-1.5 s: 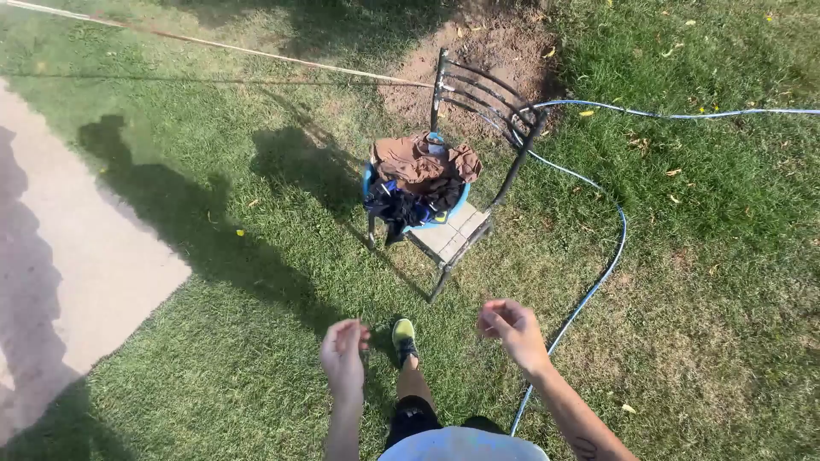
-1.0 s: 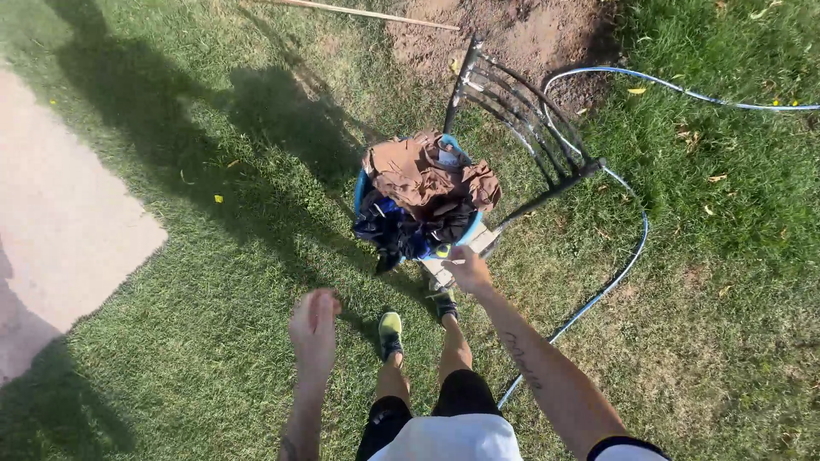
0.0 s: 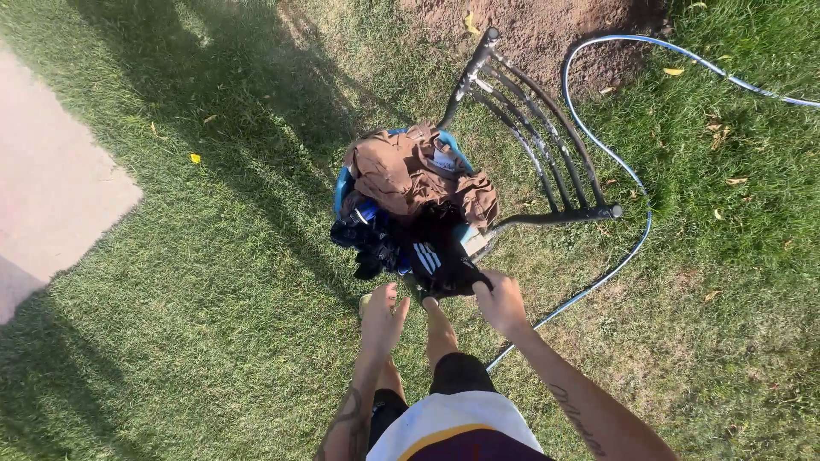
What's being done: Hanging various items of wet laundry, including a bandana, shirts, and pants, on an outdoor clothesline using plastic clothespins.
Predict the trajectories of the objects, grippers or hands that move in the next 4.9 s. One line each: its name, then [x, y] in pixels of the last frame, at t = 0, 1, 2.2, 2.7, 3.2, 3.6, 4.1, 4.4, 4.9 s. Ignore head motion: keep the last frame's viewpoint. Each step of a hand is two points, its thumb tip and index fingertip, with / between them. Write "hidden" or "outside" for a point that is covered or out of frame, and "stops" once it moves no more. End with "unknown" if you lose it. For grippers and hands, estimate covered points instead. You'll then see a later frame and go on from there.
black T-shirt: [442, 254] outside outside outside outside outside outside outside outside
left hand: [408, 296]/[396, 283] [392, 358]/[346, 325] outside outside outside outside outside outside outside
right hand: [477, 287]/[477, 297] outside outside outside outside outside outside outside outside

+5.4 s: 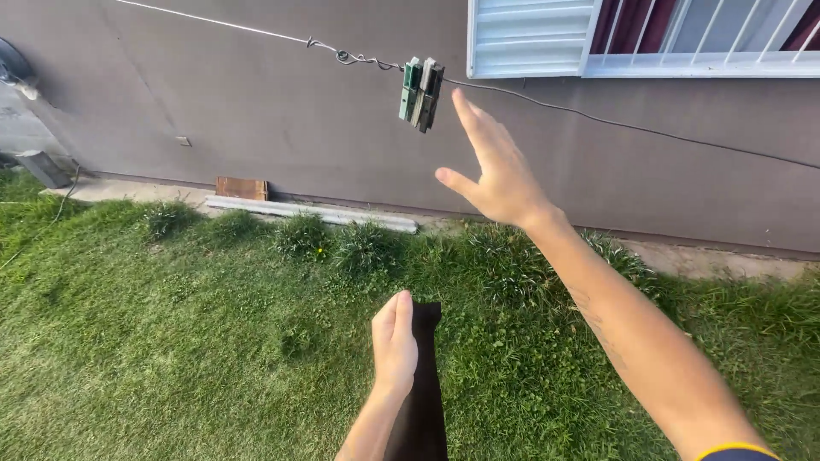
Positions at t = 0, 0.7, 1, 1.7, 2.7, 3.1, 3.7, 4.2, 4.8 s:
black T-shirt: [423, 384] [573, 340] [552, 345] outside outside outside outside outside outside
left hand: [403, 293]/[399, 325] [533, 209]/[548, 238] [491, 212]/[500, 227] [617, 285]/[603, 269] outside outside outside outside outside
right hand: [437, 172]/[457, 94] [578, 379]/[548, 392] [657, 396]/[606, 389] outside outside outside outside outside outside

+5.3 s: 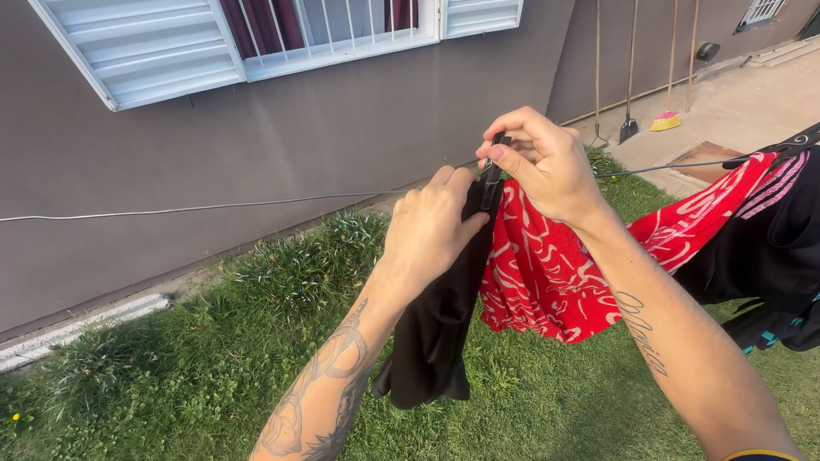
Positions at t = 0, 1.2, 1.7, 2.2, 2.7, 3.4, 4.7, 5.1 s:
black T-shirt: [436, 320] [223, 297] [231, 306] [197, 330] [246, 315] [195, 322] hidden hidden
left hand: [477, 217]/[468, 180] outside [83, 280]/[84, 258] outside/[31, 169] [78, 193]/[100, 174] [16, 185]/[42, 175] outside outside
right hand: [488, 147]/[487, 137] outside outside [43, 217]/[40, 179] [29, 198]/[32, 179] [3, 209]/[6, 167] outside unknown

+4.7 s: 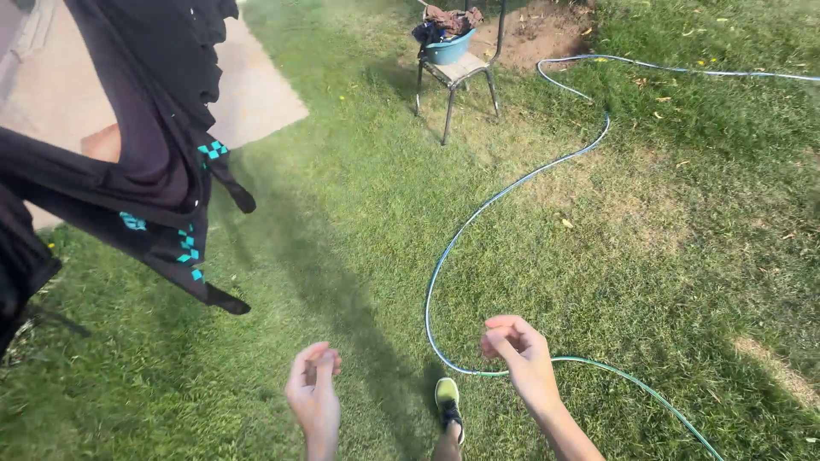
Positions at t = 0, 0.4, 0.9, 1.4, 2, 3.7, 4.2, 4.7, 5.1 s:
brown pants: [448, 20] [448, 20] [448, 20] [448, 20] [448, 20] hidden hidden outside outside
left hand: [329, 355]/[329, 343] [394, 183]/[396, 177] [402, 71]/[403, 73] [397, 26]/[399, 28] [399, 2]/[401, 5] [450, 64]/[442, 69] outside outside outside
right hand: [488, 334]/[482, 324] [488, 177]/[483, 175] [482, 73]/[478, 72] [465, 18]/[462, 17] [440, 19]/[443, 21] unknown

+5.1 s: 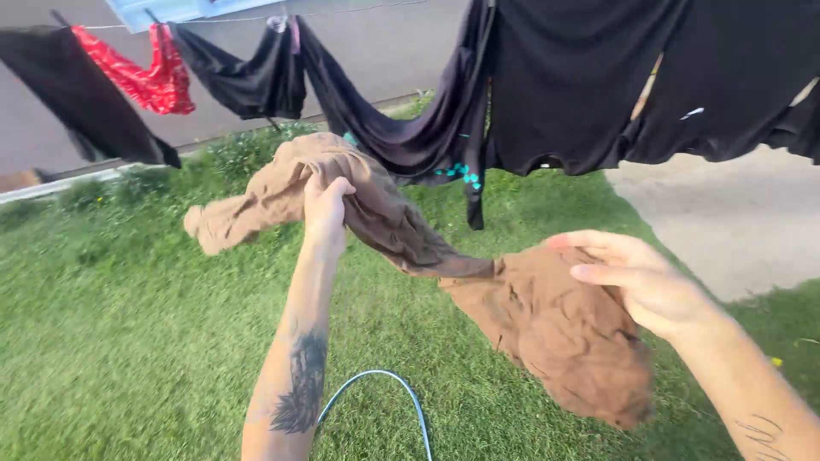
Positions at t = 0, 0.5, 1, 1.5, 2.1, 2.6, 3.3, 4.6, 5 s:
brown pants: [429, 256] [185, 281] [21, 289] outside outside outside outside outside outside
left hand: [350, 188]/[341, 170] [176, 241]/[171, 238] outside outside outside outside outside outside outside
right hand: [572, 273]/[550, 244] [194, 224]/[192, 206] [142, 305]/[127, 297] [35, 167]/[22, 147] outside outside outside outside outside

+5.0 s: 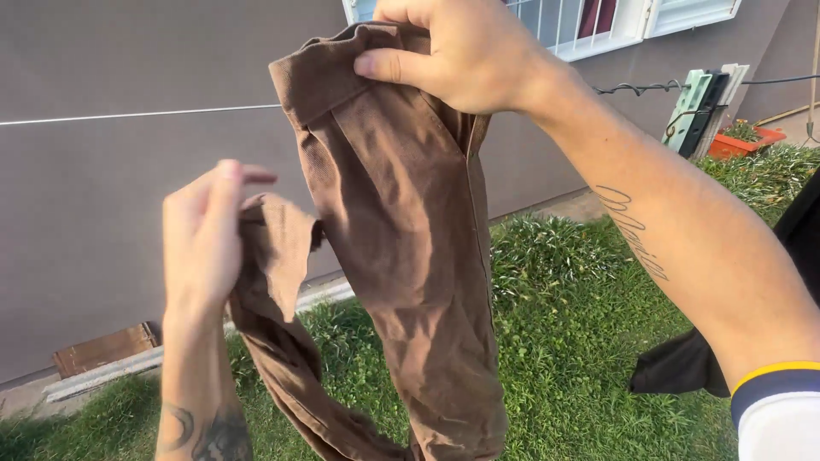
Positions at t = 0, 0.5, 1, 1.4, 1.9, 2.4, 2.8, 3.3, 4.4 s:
brown pants: [397, 282] [389, 245] [409, 279] [415, 274] [424, 280] [411, 295] [394, 301] [404, 307] [407, 422]
beige clothespin: [723, 108] [723, 108] [723, 108] [723, 108] [688, 161] [508, 128] [405, 161] [402, 178] [410, 125]
left hand: [217, 169]/[263, 201] [310, 121]/[323, 151] [366, 158]/[370, 143] [374, 164]/[374, 177] [378, 163]/[370, 176] [375, 167]/[372, 172] [359, 183]/[375, 190] [362, 187]/[377, 190] [4, 288]/outside
right hand: [359, 66]/[396, 67] [354, 45]/[401, 44] [399, 142]/[415, 149] [687, 160]/[700, 151] [683, 189]/[672, 187] [559, 120]/[549, 111] [409, 130]/[421, 135] [403, 146]/[405, 143] unknown

